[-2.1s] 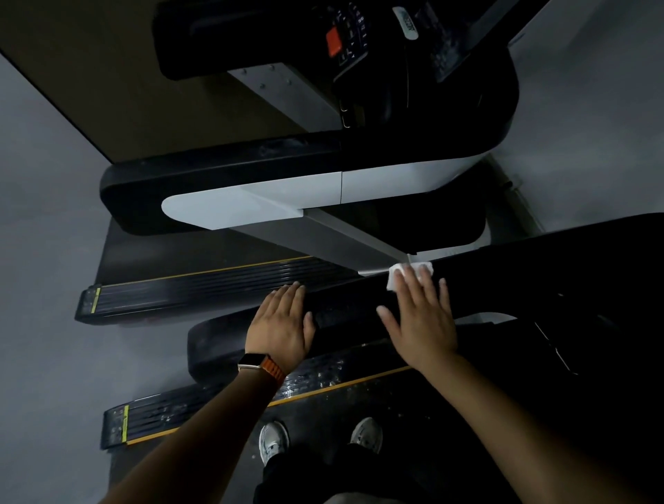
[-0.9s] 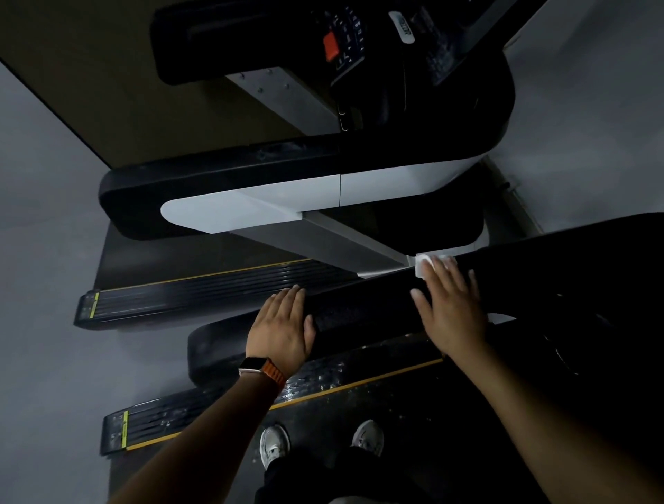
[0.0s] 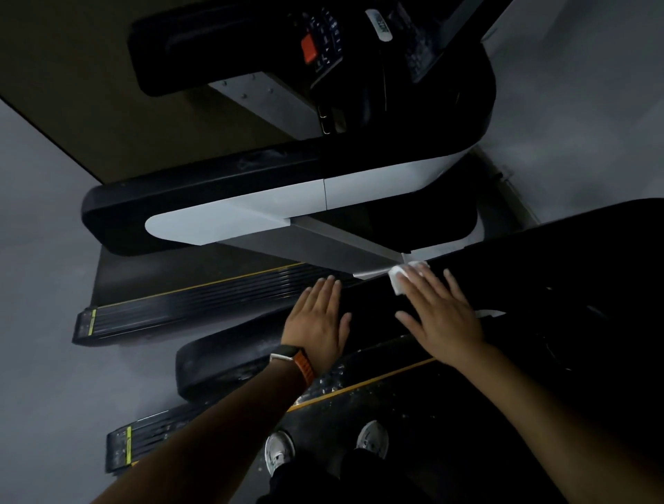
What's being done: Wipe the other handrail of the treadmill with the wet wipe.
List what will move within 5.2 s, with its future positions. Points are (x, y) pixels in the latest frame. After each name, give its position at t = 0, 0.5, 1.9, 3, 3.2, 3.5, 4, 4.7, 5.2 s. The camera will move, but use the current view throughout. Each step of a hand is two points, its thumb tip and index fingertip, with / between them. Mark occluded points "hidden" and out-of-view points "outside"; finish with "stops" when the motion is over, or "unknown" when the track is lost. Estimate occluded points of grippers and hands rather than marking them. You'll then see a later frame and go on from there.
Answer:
white wet wipe: (408, 277) (443, 280) (424, 291) (179, 424) (151, 437) (161, 402) (196, 384) (169, 355) (167, 359)
left hand: (346, 311)/(334, 283) (375, 300)/(362, 271) (362, 309)/(360, 273) (171, 385)/(198, 346) (148, 393)/(175, 355) (157, 380)/(178, 351) (188, 376)/(192, 352) (186, 376)/(186, 355) (191, 378)/(192, 361)
right hand: (399, 310)/(404, 272) (422, 316)/(437, 276) (402, 329)/(425, 286) (138, 448)/(187, 417) (113, 461)/(159, 434) (131, 423)/(160, 399) (190, 397)/(187, 384) (156, 368)/(186, 342) (155, 368)/(179, 344)

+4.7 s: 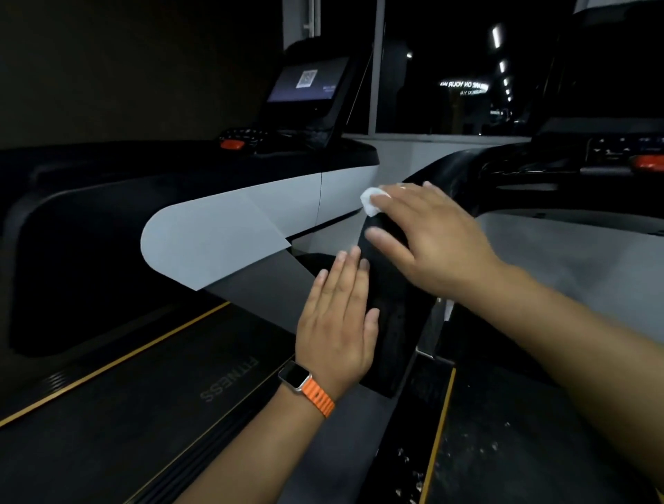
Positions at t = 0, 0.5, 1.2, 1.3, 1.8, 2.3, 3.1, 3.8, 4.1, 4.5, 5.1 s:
white wet wipe: (376, 201) (377, 205) (401, 278) (393, 249) (386, 237) (377, 251) (356, 342) (371, 358) (371, 315) (370, 252) (371, 332)
left hand: (370, 303)/(358, 259) (369, 321)/(362, 281) (368, 322)/(364, 281) (368, 323)/(361, 282) (368, 324)/(362, 282) (352, 344)/(343, 302) (313, 369)/(305, 326) (354, 362)/(344, 318) stops
right hand: (368, 229)/(374, 198) (358, 245)/(364, 209) (406, 347)/(397, 289) (396, 317)/(389, 262) (384, 287)/(381, 235) (382, 305)/(375, 242) (380, 407)/(357, 336) (401, 427)/(375, 356) (394, 380)/(380, 311) (373, 317)/(374, 255) (387, 394)/(366, 322)

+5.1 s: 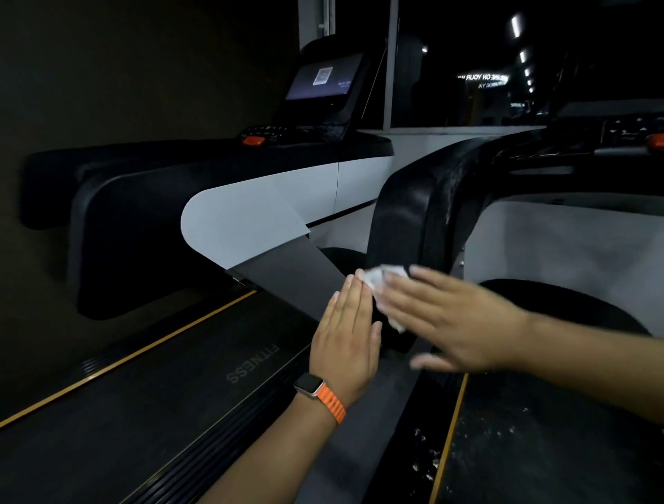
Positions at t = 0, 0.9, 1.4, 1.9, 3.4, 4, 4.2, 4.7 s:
white wet wipe: (386, 292) (389, 274) (401, 221) (422, 199) (479, 44) (477, 143) (450, 183) (435, 200)
left hand: (373, 321)/(361, 283) (372, 321)/(361, 281) (372, 319)/(361, 279) (381, 242)/(371, 207) (437, 22)/(399, 13) (487, 181)/(447, 162) (460, 245)/(431, 214) (428, 263)/(420, 236)
right hand: (400, 346)/(381, 284) (399, 319)/(386, 266) (416, 247)/(400, 218) (437, 204)/(425, 193) (481, 59)/(483, 31) (478, 159)/(487, 128) (450, 182)/(456, 177) (442, 245)/(441, 203)

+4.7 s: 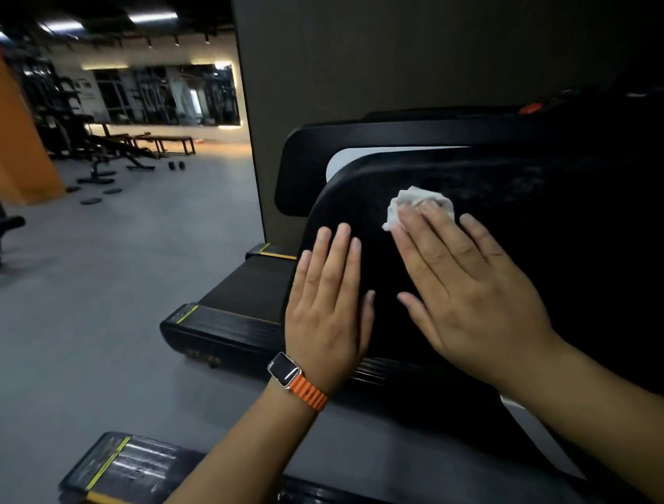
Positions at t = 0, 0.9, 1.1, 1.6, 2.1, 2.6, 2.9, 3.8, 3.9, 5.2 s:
white wet wipe: (418, 210) (448, 174) (418, 261) (385, 221) (430, 178) (388, 167) (363, 194) (312, 278) (329, 321) (359, 328)
left hand: (363, 284)/(348, 239) (364, 288)/(347, 242) (352, 297)/(337, 252) (344, 302)/(331, 258) (346, 302)/(332, 259) (340, 305)/(326, 262) (322, 313)/(307, 269) (279, 346)/(264, 303) (271, 351)/(256, 308) (312, 332)/(303, 291)
right hand: (409, 282)/(413, 216) (419, 259)/(444, 174) (414, 335)/(412, 261) (386, 290)/(382, 216) (402, 263)/(428, 178) (363, 258)/(378, 170) (357, 273)/(357, 192) (325, 346)/(304, 282) (349, 372)/(323, 317) (386, 363)/(356, 319)

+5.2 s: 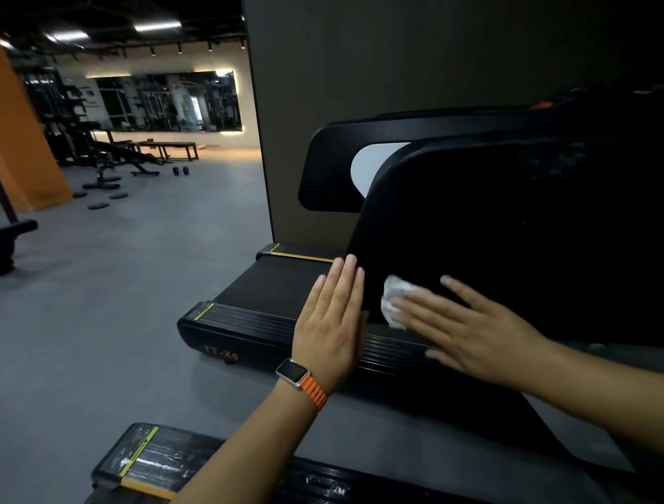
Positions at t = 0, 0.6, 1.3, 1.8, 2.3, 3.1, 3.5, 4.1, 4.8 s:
white wet wipe: (402, 301) (420, 278) (449, 291) (405, 250) (483, 166) (608, 135) (639, 155) (491, 267) (542, 222)
left hand: (357, 306)/(352, 267) (379, 292)/(364, 252) (379, 291)/(364, 252) (379, 293)/(365, 252) (386, 288)/(371, 245) (440, 238)/(428, 189) stops
right hand: (426, 333)/(401, 291) (432, 328)/(419, 276) (468, 331)/(449, 283) (423, 294)/(404, 241) (465, 243)/(485, 168) (538, 207)/(602, 140) (561, 214)/(621, 157) (471, 319)/(489, 265) (490, 282)/(537, 225)

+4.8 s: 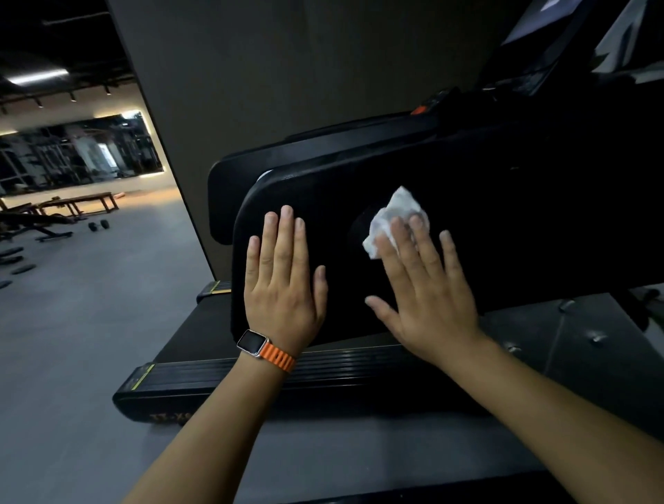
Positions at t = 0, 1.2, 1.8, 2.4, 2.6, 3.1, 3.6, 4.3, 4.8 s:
white wet wipe: (395, 224) (430, 292) (415, 163) (420, 225) (464, 233) (441, 277) (457, 286) (456, 196) (468, 152)
left hand: (315, 259)/(289, 217) (320, 262)/(293, 217) (348, 238)/(332, 191) (347, 240)/(330, 194) (349, 241)/(331, 195) (350, 240)/(330, 193) (367, 234)/(344, 186) (390, 219)/(367, 172) (391, 220)/(367, 173)
right hand: (371, 287)/(390, 228) (401, 337)/(422, 289) (379, 231)/(409, 166) (378, 284)/(412, 228) (405, 285)/(449, 237) (413, 319)/(437, 274) (430, 330)/(455, 283) (431, 231)/(448, 179) (436, 194)/(460, 137)

